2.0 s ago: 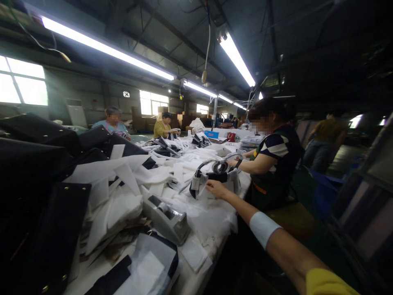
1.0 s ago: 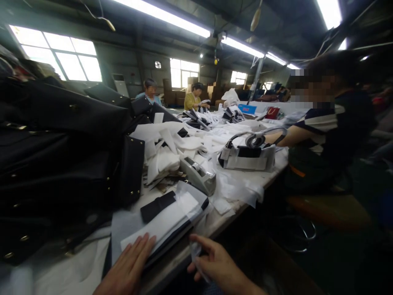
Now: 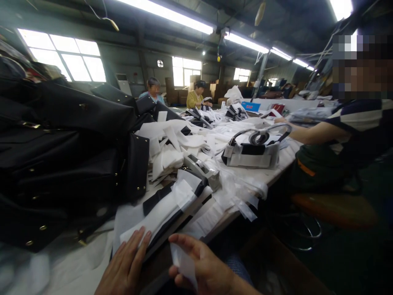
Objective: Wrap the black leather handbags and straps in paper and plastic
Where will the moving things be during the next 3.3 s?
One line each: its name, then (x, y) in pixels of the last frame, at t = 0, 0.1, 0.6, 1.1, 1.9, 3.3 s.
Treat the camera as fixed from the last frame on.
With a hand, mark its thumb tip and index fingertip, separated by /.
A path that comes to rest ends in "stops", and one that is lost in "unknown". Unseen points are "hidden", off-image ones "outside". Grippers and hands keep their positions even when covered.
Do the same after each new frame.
black handbag wrapped in white paper: (163, 215) (161, 212) (151, 196) (163, 203) (139, 185) (152, 197)
translucent white wrapping strip: (184, 263) (186, 260) (138, 270) (185, 243) hidden hidden
left hand: (148, 265)/(149, 238) (145, 262)/(147, 236) (125, 235)/(123, 208) (130, 241)/(138, 212) (111, 222)/(110, 195) (113, 239)/(122, 206)
right hand: (176, 275)/(172, 239) (177, 273)/(173, 236) outside/(127, 263) (181, 263)/(172, 249) (118, 226)/(138, 201) (150, 234)/(144, 221)

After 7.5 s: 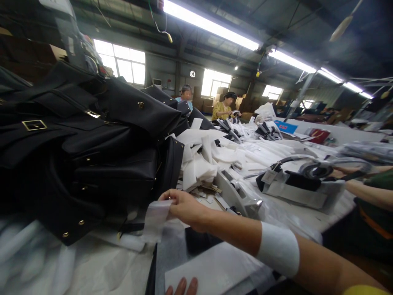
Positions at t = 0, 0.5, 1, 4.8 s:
black handbag wrapped in white paper: hidden hidden (210, 268) (203, 255)
translucent white wrapping strip: (157, 221) outside (192, 293) (190, 267)
right hand: (162, 213)/(157, 203) outside outside outside/(189, 272)

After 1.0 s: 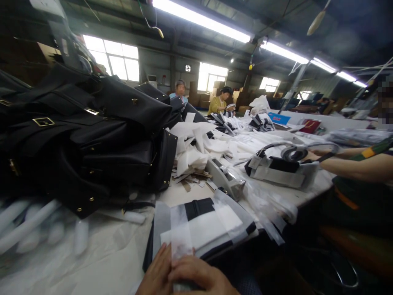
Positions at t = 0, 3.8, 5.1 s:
black handbag wrapped in white paper: (198, 229) (192, 220) (201, 223)
translucent white wrapping strip: (181, 239) (182, 228) (183, 232)
left hand: (179, 282)/(182, 258) (178, 261)/(182, 261) (178, 260)/(181, 237)
right hand: outside/(167, 284) (194, 266)/(179, 229) (199, 255)/(195, 257)

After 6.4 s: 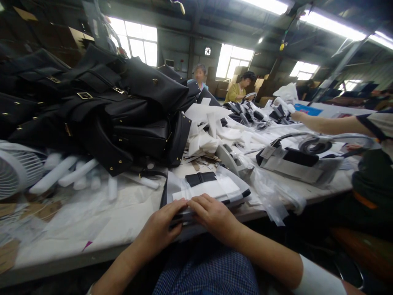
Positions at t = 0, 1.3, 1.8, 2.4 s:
translucent white wrapping strip: (186, 195) (189, 198) (190, 195) (191, 241)
left hand: (176, 221)/(188, 202) (178, 227)/(191, 215) stops
right hand: (192, 215)/(186, 206) (199, 220)/(192, 215) (191, 243)/(192, 232) (196, 266)/(196, 255)

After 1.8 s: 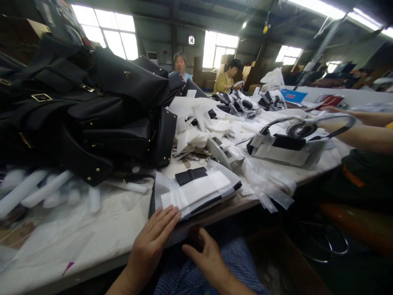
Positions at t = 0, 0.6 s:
translucent white wrapping strip: (179, 197) (183, 243)
right hand: (184, 245)/(185, 233) (189, 271)/(191, 257)

